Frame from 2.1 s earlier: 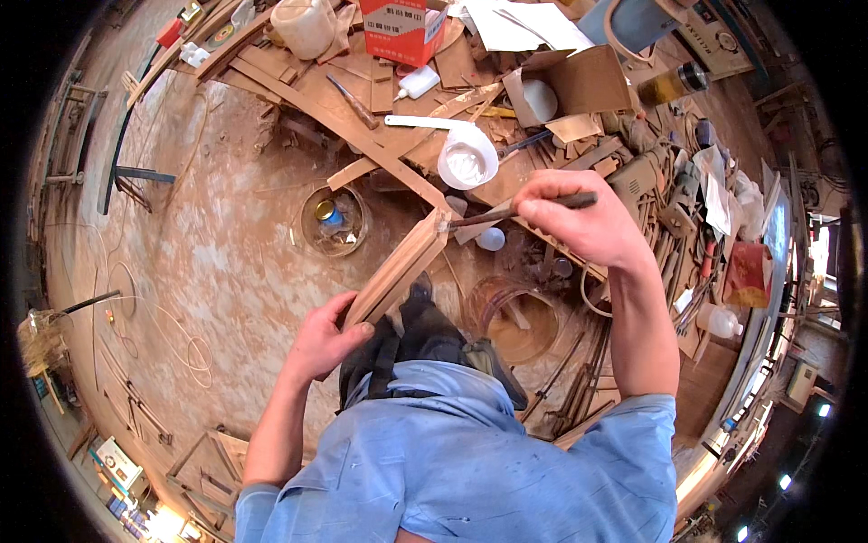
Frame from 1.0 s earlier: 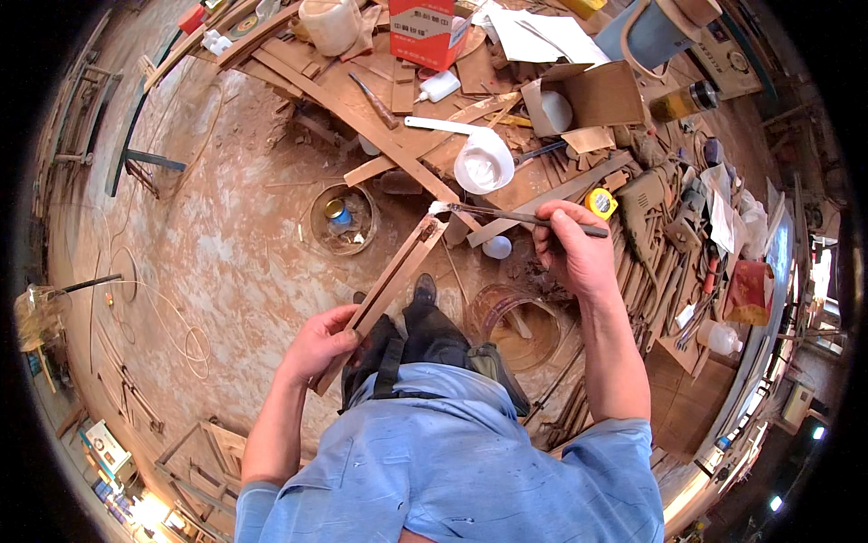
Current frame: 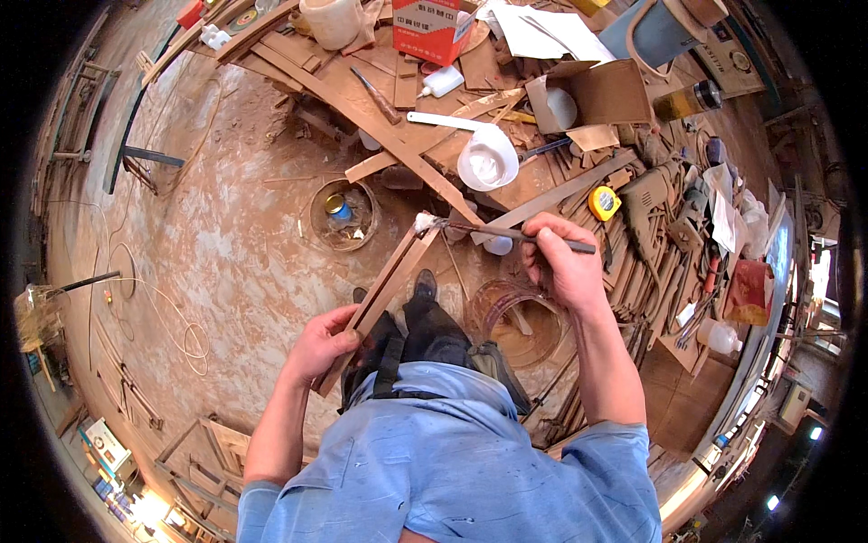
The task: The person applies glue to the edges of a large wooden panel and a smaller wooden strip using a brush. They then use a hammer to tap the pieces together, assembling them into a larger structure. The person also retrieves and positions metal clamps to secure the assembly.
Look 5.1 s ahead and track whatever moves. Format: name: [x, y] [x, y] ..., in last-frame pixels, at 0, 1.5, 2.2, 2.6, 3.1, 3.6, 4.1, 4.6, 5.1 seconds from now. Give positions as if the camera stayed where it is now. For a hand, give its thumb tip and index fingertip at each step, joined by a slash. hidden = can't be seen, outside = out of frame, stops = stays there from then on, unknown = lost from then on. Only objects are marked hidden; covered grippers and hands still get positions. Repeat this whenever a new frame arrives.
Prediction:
grooved wooden strip: [381, 295] [374, 270] [370, 270] [374, 273] [292, 257] [269, 252] [290, 246] [283, 261] [285, 260]
thin dark-handled glue brush: [510, 233] [508, 194] [496, 220] [504, 203] [510, 160] [534, 163] [482, 230] [462, 251] [461, 252]
left hand: [359, 336]/[371, 310] [355, 315]/[362, 290] [355, 312]/[361, 289] [353, 322]/[358, 294] [309, 302]/[301, 273] [249, 254]/[257, 237] [270, 246]/[282, 233] [272, 261]/[283, 245] [266, 261]/[279, 246]
right hand: [537, 231]/[524, 232] [540, 189]/[525, 191] [529, 217]/[513, 218] [539, 190]/[526, 196] [508, 159]/[516, 159] [578, 157]/[564, 163] [529, 209]/[512, 220] [484, 241]/[469, 243] [496, 246]/[478, 246]

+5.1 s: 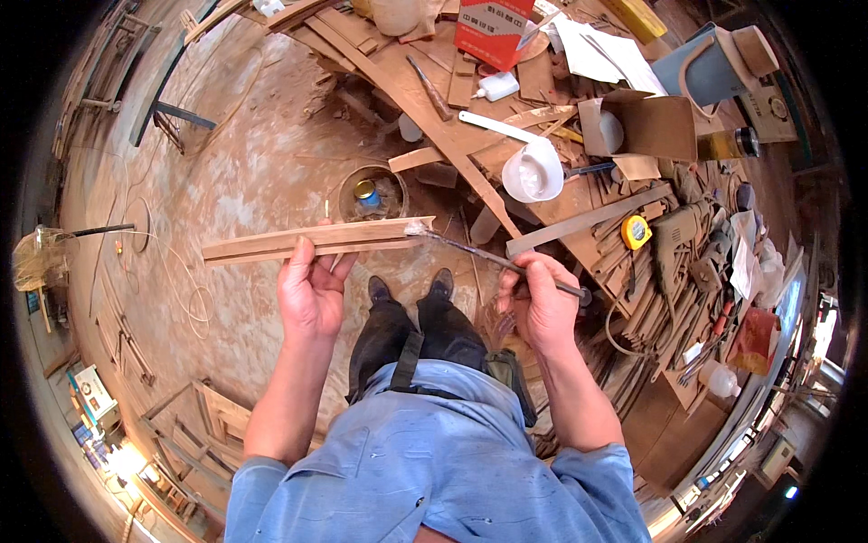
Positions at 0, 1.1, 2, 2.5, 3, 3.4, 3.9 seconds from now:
grooved wooden strip: [319, 240] [310, 240] [308, 244] [311, 248] [309, 242] [298, 243] [257, 273]
thin dark-handled glue brush: [502, 261] [484, 267] [488, 270] [501, 252] [497, 257] [503, 249] [573, 176]
left hand: [298, 239]/[314, 226] [285, 241]/[299, 232] [281, 245]/[295, 237] [285, 248]/[300, 240] [288, 245]/[300, 232] [288, 248]/[299, 228] [275, 274]/[274, 261]
right hand: [537, 261]/[519, 258] [510, 275]/[496, 268] [514, 277]/[503, 274] [523, 264]/[512, 258] [524, 255]/[509, 254] [526, 249]/[519, 249] [594, 161]/[588, 175]

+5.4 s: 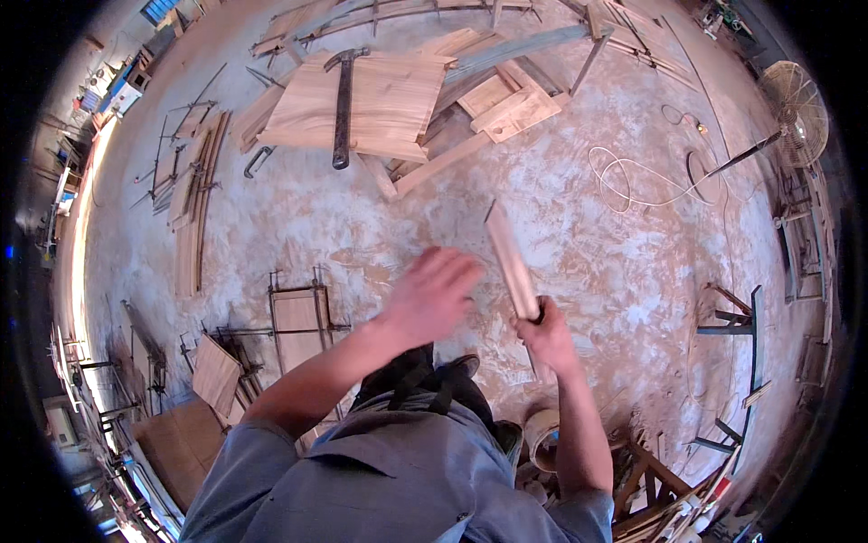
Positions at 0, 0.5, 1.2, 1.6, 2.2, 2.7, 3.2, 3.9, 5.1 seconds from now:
grooved wooden strip: [519, 282] [482, 153] [458, 132] [455, 130] [454, 125] [454, 130] [444, 115] stops
claw hammer with black handle: [343, 106] [343, 106] [343, 106] [343, 106] [343, 106] [343, 106] [343, 106] [457, 115] [473, 181]
left hand: [467, 301]/[475, 269] [312, 161]/[307, 150] [291, 119]/[276, 114] [284, 120]/[274, 125] [283, 114]/[274, 122] [282, 114]/[272, 123] [321, 106]/[311, 102] [371, 147]/[383, 116] [361, 163]/[373, 149]
right hand: [514, 319]/[527, 308] [484, 151]/[479, 163] [458, 130]/[455, 140] [456, 129]/[454, 138] [454, 122]/[453, 132] [450, 125]/[458, 138] [370, 123]/[389, 115] [430, 142]/[449, 147] [477, 166]/[475, 181]

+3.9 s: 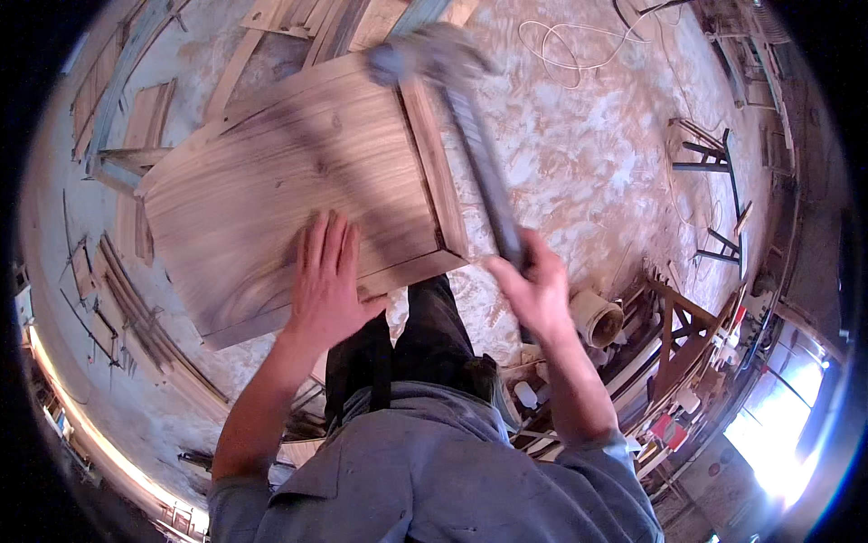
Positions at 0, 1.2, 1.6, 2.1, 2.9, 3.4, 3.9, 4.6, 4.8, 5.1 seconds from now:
claw hammer with black handle: [486, 183] [537, 264] [521, 215] [515, 227] [530, 281] [525, 297] [534, 315] [525, 197] [531, 95] [491, 17]
left hand: [373, 280]/[353, 224] [356, 283]/[356, 254] [364, 281]/[363, 258] [365, 285]/[365, 260] [365, 285]/[365, 257] [366, 287]/[365, 260] [365, 288]/[366, 261] [371, 289]/[371, 264] stops
right hand: [482, 265]/[500, 245] [524, 230]/[524, 244] [507, 178]/[510, 194] [496, 186]/[501, 202] [515, 252]/[516, 266] [513, 270]/[516, 283] [522, 292]/[524, 306] [505, 164]/[511, 181] [506, 75]/[514, 92] [425, 1]/[437, 11]

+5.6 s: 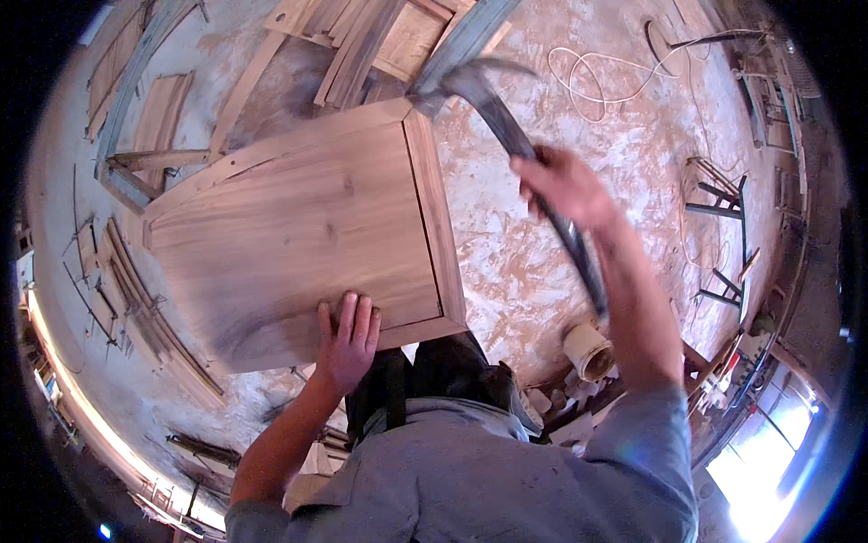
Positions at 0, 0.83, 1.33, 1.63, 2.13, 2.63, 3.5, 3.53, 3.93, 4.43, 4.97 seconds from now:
claw hammer with black handle: [540, 183] [500, 363] [493, 375] [512, 393] [413, 356] [312, 283] [340, 235] [341, 235] [198, 273] hidden hidden
left hand: [370, 333]/[371, 311] [345, 319]/[350, 290] [350, 313]/[356, 285] [363, 318]/[367, 288] outside unknown
right hand: [512, 161]/[524, 181] [488, 330]/[486, 342] [486, 338]/[483, 350] [511, 354]/[509, 360] [402, 334]/[415, 327] [291, 252]/[312, 243] [323, 216]/[336, 178] [324, 212]/[335, 172] [183, 284]/[176, 262] [165, 275]/[166, 278] [116, 388]/[115, 384]

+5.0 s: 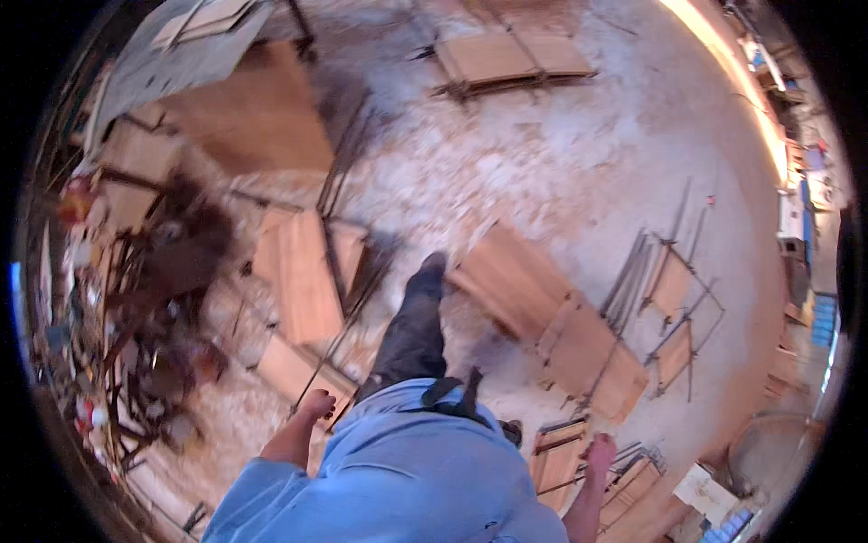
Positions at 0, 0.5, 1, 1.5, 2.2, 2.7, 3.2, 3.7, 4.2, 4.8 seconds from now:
left hand: [330, 398]/[331, 401] [501, 101]/[499, 95] [462, 77]/[461, 82] [576, 19]/[570, 22] [595, 2]/[589, 4] outside outside outside outside outside
right hand: [596, 430]/[593, 436] [615, 355]/[613, 353] [697, 135]/[695, 140] [686, 137]/[685, 141] [691, 33]/[689, 34] [660, 3]/[660, 3] outside outside outside outside

